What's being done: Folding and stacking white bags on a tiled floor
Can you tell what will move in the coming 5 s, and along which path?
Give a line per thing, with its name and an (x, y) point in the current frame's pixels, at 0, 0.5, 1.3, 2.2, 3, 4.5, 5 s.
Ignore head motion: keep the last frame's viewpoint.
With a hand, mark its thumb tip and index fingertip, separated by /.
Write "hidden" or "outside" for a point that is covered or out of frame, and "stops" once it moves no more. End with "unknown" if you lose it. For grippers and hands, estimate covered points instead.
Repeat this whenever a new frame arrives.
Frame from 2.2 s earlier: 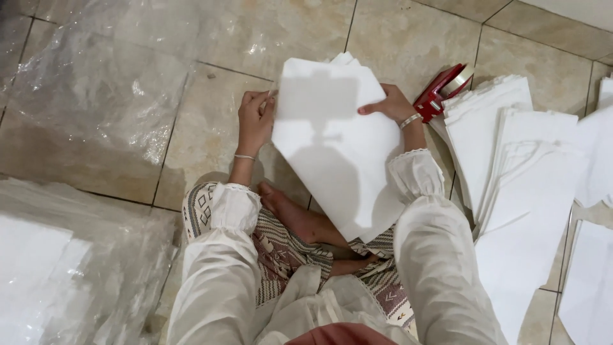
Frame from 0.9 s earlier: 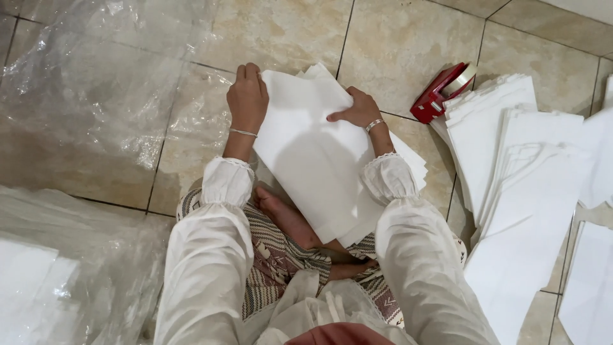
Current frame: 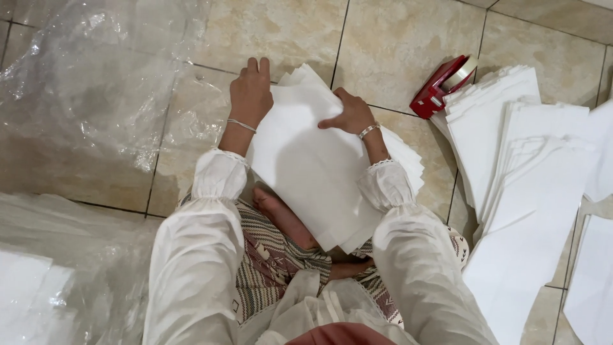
stack of white fabric pieces: (316, 161) (316, 162) (316, 166) (331, 150) (320, 160) (349, 131) (358, 131)
clear plastic bag: (203, 105) (209, 97) (222, 79) (277, 39) (267, 45) (304, 47) (305, 34)
left hand: (258, 91)/(263, 70) (268, 70)/(278, 64) (286, 62)/(287, 63) (346, 77)/(350, 84) (325, 58)/(333, 60) (293, 113)/(299, 114) (333, 110)/(314, 106)
right hand: (319, 127)/(331, 102) (318, 129)/(330, 104) (310, 133)/(322, 107) (333, 110)/(339, 93) (322, 122)/(331, 85) (377, 100)/(381, 86) (385, 103)/(392, 90)

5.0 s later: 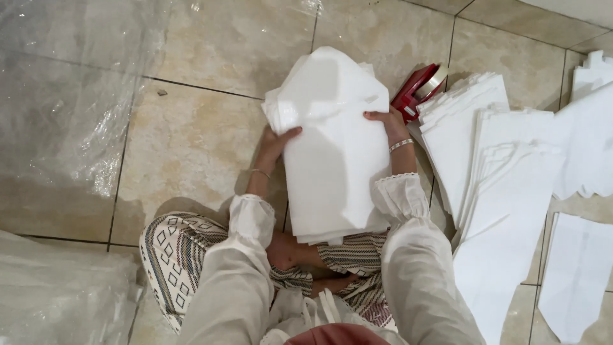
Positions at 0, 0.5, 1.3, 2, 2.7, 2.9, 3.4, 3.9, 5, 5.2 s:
stack of white fabric pieces: (333, 146) (333, 144) (337, 162) (335, 170) (333, 172) (333, 173) (327, 170) (318, 154) (330, 148) (327, 146)
clear plastic bag: (273, 48) (277, 57) (257, 47) (251, 49) (249, 43) (246, 42) (246, 48) (264, 82) (299, 74) (297, 72)
left hand: (306, 127)/(287, 121) (296, 125)/(283, 111) (346, 72)/(353, 72) (331, 57)/(341, 60) (321, 69)/(321, 71) (320, 67)/(321, 70) (344, 90)/(347, 93) (374, 109)/(379, 96) (268, 98)/(276, 94) (264, 101)/(270, 94)
right hand: (360, 117)/(367, 103) (364, 138)/(370, 103) (352, 128)/(356, 83) (341, 134)/(346, 88) (329, 140)/(341, 95) (327, 140)/(338, 89) (336, 135)/(340, 113) (341, 125)/(341, 100) (370, 121)/(369, 101) (365, 120)/(368, 98)

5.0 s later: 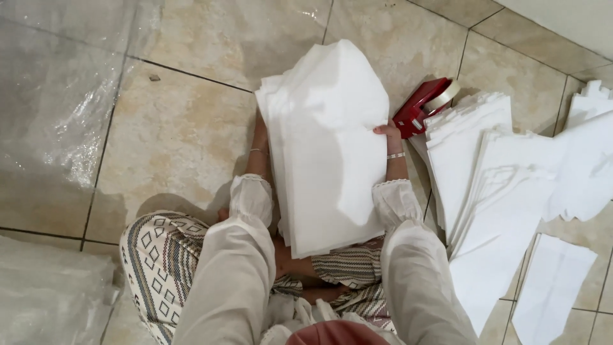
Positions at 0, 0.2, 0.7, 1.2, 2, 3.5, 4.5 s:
stack of white fabric pieces: (328, 149) (325, 146) (332, 143) (337, 146) (355, 151) (364, 141) (329, 138)
clear plastic bag: (302, 67) (300, 64) (304, 59) (296, 63) (327, 57) (290, 58) (246, 68)
left hand: (267, 90)/(275, 86) (262, 93)/(268, 85) (284, 92)/(294, 95) (291, 93)/(302, 96) (322, 46)/(318, 56) (293, 137)/(288, 120) (249, 154)/(245, 148)
right hand: (371, 124)/(371, 103) (366, 123)/(371, 100) (290, 156)/(313, 118) (279, 149)/(304, 98) (356, 143)/(375, 90) (321, 145)/(332, 95) (260, 170)/(275, 125)

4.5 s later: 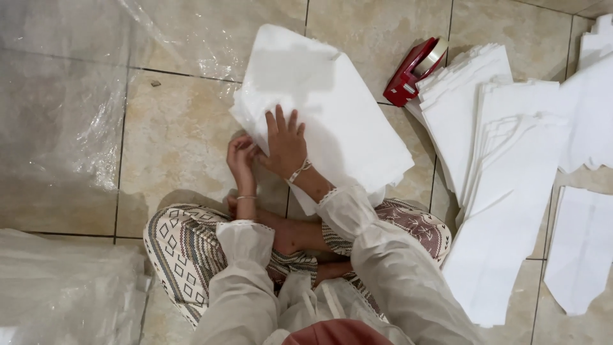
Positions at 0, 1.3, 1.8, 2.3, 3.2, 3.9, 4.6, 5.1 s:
stack of white fabric pieces: (321, 115) (315, 123) (338, 116) (327, 125) (308, 168) (306, 184) (307, 127) (313, 92)
clear plastic bag: (235, 62) (262, 76) (266, 73) (283, 80) (307, 135) (305, 119) (305, 103) (307, 86)
left hand: (250, 142)/(245, 137) (273, 122)/(219, 121) (318, 48)/(326, 50) (323, 106)/(312, 83) (297, 189)/(289, 178) (292, 214)/(251, 152) (279, 152)/(244, 125) (250, 147)/(240, 117)
right hand: (260, 155)/(268, 110) (332, 105)/(335, 82) (330, 102)/(327, 72) (341, 117)/(346, 90) (349, 196)/(361, 180) (344, 207)/(378, 151) (352, 155)/(360, 111) (348, 138)/(370, 104)

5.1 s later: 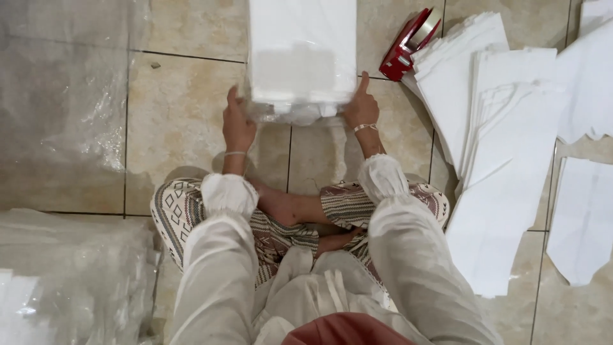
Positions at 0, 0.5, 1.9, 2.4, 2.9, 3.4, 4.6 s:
stack of white fabric pieces: (302, 48) (291, 80) (291, 80) (291, 80) (291, 80) (291, 80) (315, 104)
clear plastic bag: (301, 58) (299, 75) (297, 57) (295, 67) (297, 74) (298, 77) (308, 91)
left hand: (247, 121)/(236, 91) (297, 157)/(293, 133) (293, 125)/(303, 123) (298, 133)/(300, 132) (294, 137)/(294, 137) (295, 146)/(293, 144) (307, 138)/(301, 139)
right hand: (344, 110)/(364, 74) (300, 154)/(302, 147) (318, 126)/(321, 117) (304, 144)/(305, 131) (318, 159)/(312, 153) (319, 142)/(316, 134) (369, 127)/(369, 132)

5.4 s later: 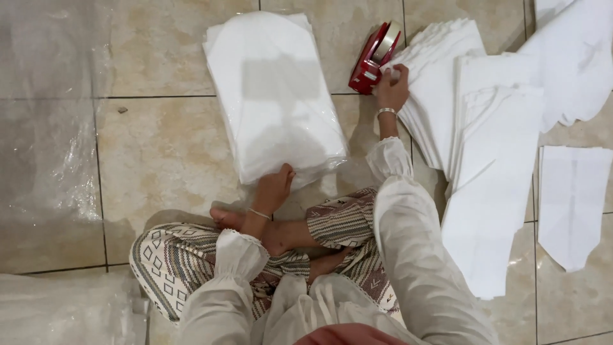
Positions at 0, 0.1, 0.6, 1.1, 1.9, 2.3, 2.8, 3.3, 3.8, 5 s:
stack of white fabric pieces: (274, 98) (276, 98) (276, 100) (277, 103) (276, 114) (277, 123) (276, 121) (276, 114) (275, 111) (261, 92)
clear plastic bag: (276, 102) (278, 103) (277, 103) (277, 104) (277, 113) (278, 120) (278, 118) (277, 114) (276, 113) (263, 95)
red tape dispenser: (374, 58) (376, 60) (363, 73) (362, 75) (361, 83) (361, 83) (361, 83) (361, 83) (361, 83) (364, 72)
left hand: (294, 174)/(288, 175) (294, 175)/(289, 175) (295, 176)/(291, 178) (293, 177)/(289, 178) (292, 178)/(287, 180) (291, 178)/(286, 179) (289, 176)/(285, 176) (290, 178)/(286, 179) (289, 176)/(286, 177) (347, 94)/(347, 95)
right hand: (387, 68)/(390, 71) (378, 63)/(394, 71) (350, 95)/(369, 93) (371, 104)/(370, 104) (366, 134)/(365, 134) (338, 176)/(338, 173) (336, 174)/(343, 167) (331, 152)/(336, 151) (314, 139)/(342, 122) (363, 95)/(363, 94)

